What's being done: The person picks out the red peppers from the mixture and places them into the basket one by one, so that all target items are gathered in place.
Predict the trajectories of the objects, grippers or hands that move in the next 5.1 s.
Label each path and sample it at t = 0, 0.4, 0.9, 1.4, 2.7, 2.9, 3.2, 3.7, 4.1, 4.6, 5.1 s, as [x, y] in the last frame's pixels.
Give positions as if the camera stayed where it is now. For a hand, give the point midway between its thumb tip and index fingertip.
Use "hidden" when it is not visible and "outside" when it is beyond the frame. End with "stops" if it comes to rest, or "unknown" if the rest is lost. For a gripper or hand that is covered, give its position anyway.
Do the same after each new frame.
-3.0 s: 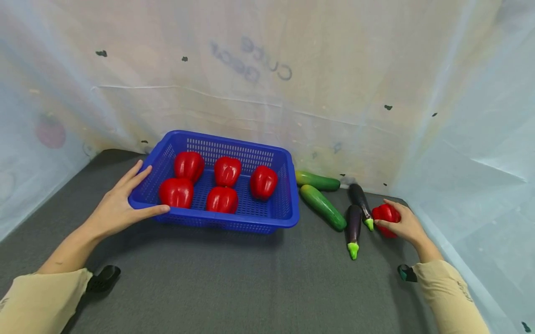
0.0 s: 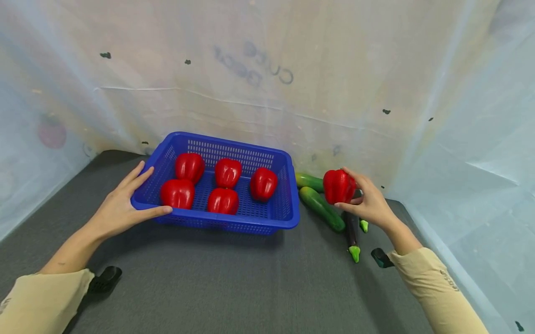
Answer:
red bell pepper: [339, 186] [331, 186] [319, 183] [308, 180] [275, 195] [274, 197] [269, 202] [264, 204] stops
right hand: [335, 187] [328, 187] [316, 183] [304, 179] [266, 193] [264, 196] [260, 202] [255, 204] [253, 202] [258, 195] unknown

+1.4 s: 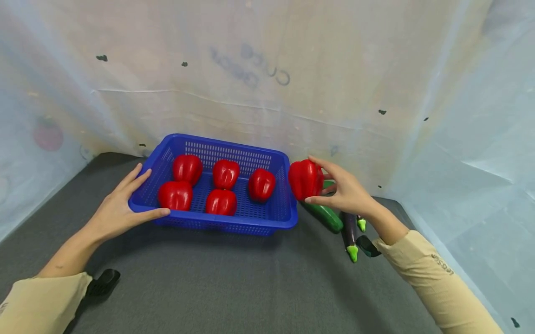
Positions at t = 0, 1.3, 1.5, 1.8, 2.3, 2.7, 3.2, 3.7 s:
red bell pepper: [305, 180] [273, 196] [272, 198] [267, 202] [262, 205] stops
right hand: [302, 179] [264, 194] [262, 197] [258, 202] [253, 205] [252, 203] [256, 195] unknown

